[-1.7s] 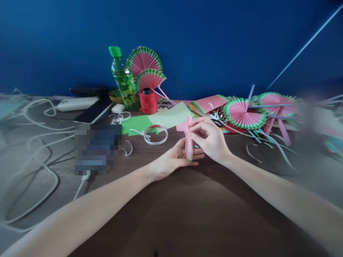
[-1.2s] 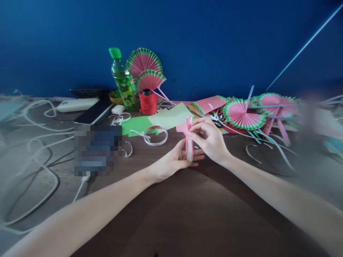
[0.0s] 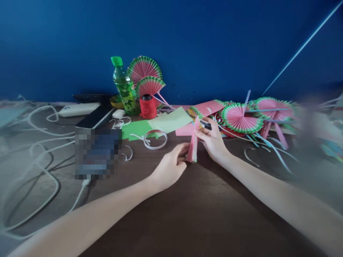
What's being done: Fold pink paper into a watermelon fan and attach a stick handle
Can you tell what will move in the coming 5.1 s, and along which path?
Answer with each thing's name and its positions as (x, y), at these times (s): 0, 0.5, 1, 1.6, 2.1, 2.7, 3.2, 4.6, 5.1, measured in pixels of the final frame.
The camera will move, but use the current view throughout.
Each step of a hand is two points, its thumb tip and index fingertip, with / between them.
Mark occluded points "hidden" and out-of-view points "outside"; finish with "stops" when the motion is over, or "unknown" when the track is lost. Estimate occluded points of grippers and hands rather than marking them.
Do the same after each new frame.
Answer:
pleated pink paper with green edges: (193, 141) (190, 152) (190, 152) (190, 152) (190, 152) (190, 152) (190, 152) (182, 143) (176, 144)
thin white tape roll: (155, 139) (156, 136) (178, 139) (169, 138) (168, 138) (168, 139) (160, 135) (153, 135) (153, 135)
left hand: (182, 164)/(193, 146) (165, 141)/(164, 142) (179, 148)/(179, 152) (172, 145)/(176, 143) (172, 142)/(173, 145) (171, 143)/(173, 146) (165, 134)/(167, 139) (183, 141)/(184, 137) (180, 141)/(175, 143)
right hand: (195, 131)/(202, 120) (191, 134)/(192, 134) (195, 134)/(188, 126) (193, 133)/(198, 131) (189, 139)/(191, 132) (187, 140)/(187, 135) (190, 139)/(190, 135) (187, 146)/(193, 126) (194, 136)/(201, 118)

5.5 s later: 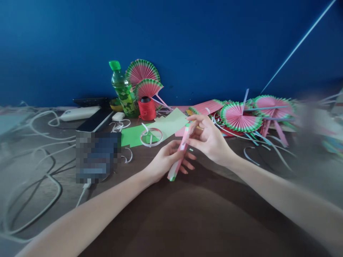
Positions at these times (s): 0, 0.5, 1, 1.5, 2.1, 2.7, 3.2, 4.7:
left hand: (188, 149)/(186, 146) (188, 152)/(185, 149) (188, 151)/(185, 149) (189, 152)/(185, 148) (191, 154)/(186, 150) (191, 156)/(188, 150) stops
right hand: (186, 140)/(188, 121) (185, 141)/(186, 123) (186, 142)/(186, 124) (186, 142)/(186, 125) (189, 137)/(186, 125) (187, 138)/(187, 135) (186, 137)/(187, 135) (189, 132)/(190, 130)

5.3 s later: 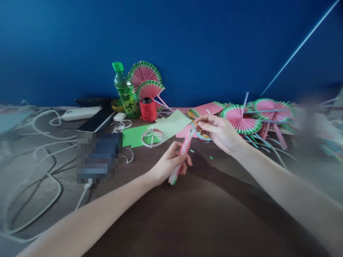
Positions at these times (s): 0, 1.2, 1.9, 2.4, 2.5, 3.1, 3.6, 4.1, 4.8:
pleated pink paper with green edges: (182, 155) (183, 158) (182, 158) (181, 156) (180, 154) (178, 160) stops
left hand: (190, 154)/(185, 151) (190, 151)/(194, 156) (190, 152)/(193, 156) (189, 151)/(193, 153) (187, 149)/(191, 151) (188, 150)/(192, 156) (188, 152)/(192, 160) (187, 153)/(192, 157) (188, 149)/(192, 152)
right hand: (198, 124)/(197, 123) (188, 141)/(186, 133) (191, 138)/(188, 127) (193, 133)/(191, 127) (194, 134)/(191, 131) (185, 148)/(182, 153) (185, 148)/(184, 154) (185, 149)/(182, 153) (187, 144)/(184, 148)

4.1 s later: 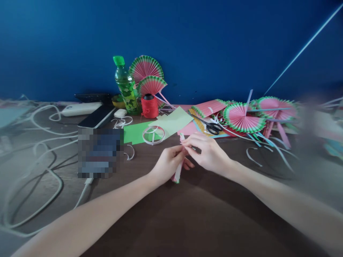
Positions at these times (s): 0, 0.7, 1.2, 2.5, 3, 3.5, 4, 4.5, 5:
pleated pink paper with green edges: (180, 158) (180, 157) (181, 151) (183, 148) (183, 141) stops
left hand: (189, 150)/(194, 155) (191, 146)/(194, 150) (188, 146)/(192, 148) (191, 148)/(190, 149) (179, 142)/(179, 144) stops
right hand: (187, 146)/(184, 151) (189, 141)/(186, 145) (214, 117)/(211, 119) (188, 140)/(189, 141) (188, 139)/(187, 140) (187, 141)/(186, 140) (186, 144)/(185, 140) stops

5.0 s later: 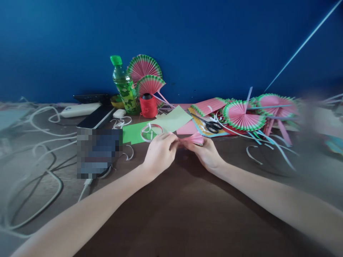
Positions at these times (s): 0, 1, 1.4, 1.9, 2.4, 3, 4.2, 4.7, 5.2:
pleated pink paper with green edges: (183, 141) (195, 127) (192, 127) (180, 145) (180, 152) (177, 148) (172, 144) (170, 141) (170, 140)
wider pleated pink paper with green edges: (207, 107) (207, 107) (207, 107) (207, 107) (207, 107) (205, 107) (198, 121) (195, 151) (201, 150)
left hand: (176, 143)/(179, 145) (157, 130)/(158, 133) (147, 119)/(152, 124) (180, 134)/(185, 142) (184, 147)/(186, 154) (180, 141)/(187, 144) (177, 138)/(177, 138) (177, 137)/(178, 140) (181, 141)/(177, 139)
right hand: (185, 145)/(184, 141) (197, 126)/(198, 126) (201, 123)/(201, 123) (186, 138)/(182, 135) (192, 134)/(188, 137) (209, 113)/(203, 108) (216, 105)/(204, 99) (216, 142)/(209, 130) (202, 135)/(196, 129)

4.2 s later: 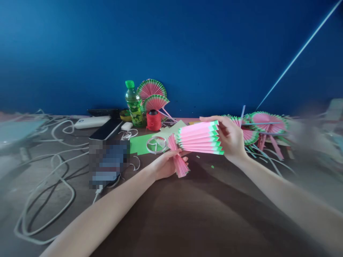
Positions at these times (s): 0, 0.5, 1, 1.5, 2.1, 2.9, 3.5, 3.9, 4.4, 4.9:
wider pleated pink paper with green edges: (200, 138) (198, 163) (203, 163) (199, 160) (200, 155) (200, 152) (200, 151) (205, 148) (203, 150) (196, 156)
left hand: (181, 151)/(182, 151) (182, 150)/(182, 152) (185, 153)/(181, 151) (185, 154)/(185, 150) (183, 150)/(185, 151) (184, 150)/(187, 157) (184, 150)/(186, 155) (180, 148)/(183, 154) (180, 147)/(186, 149) (180, 148)/(183, 147)
right hand: (215, 125)/(205, 120) (215, 156)/(209, 145) (204, 149)/(198, 143) (191, 154)/(187, 151) (194, 151)/(192, 149) (193, 150)/(192, 149) (195, 148)/(194, 147) (200, 144)/(199, 143) (196, 147)/(197, 144) (197, 149)/(195, 141)

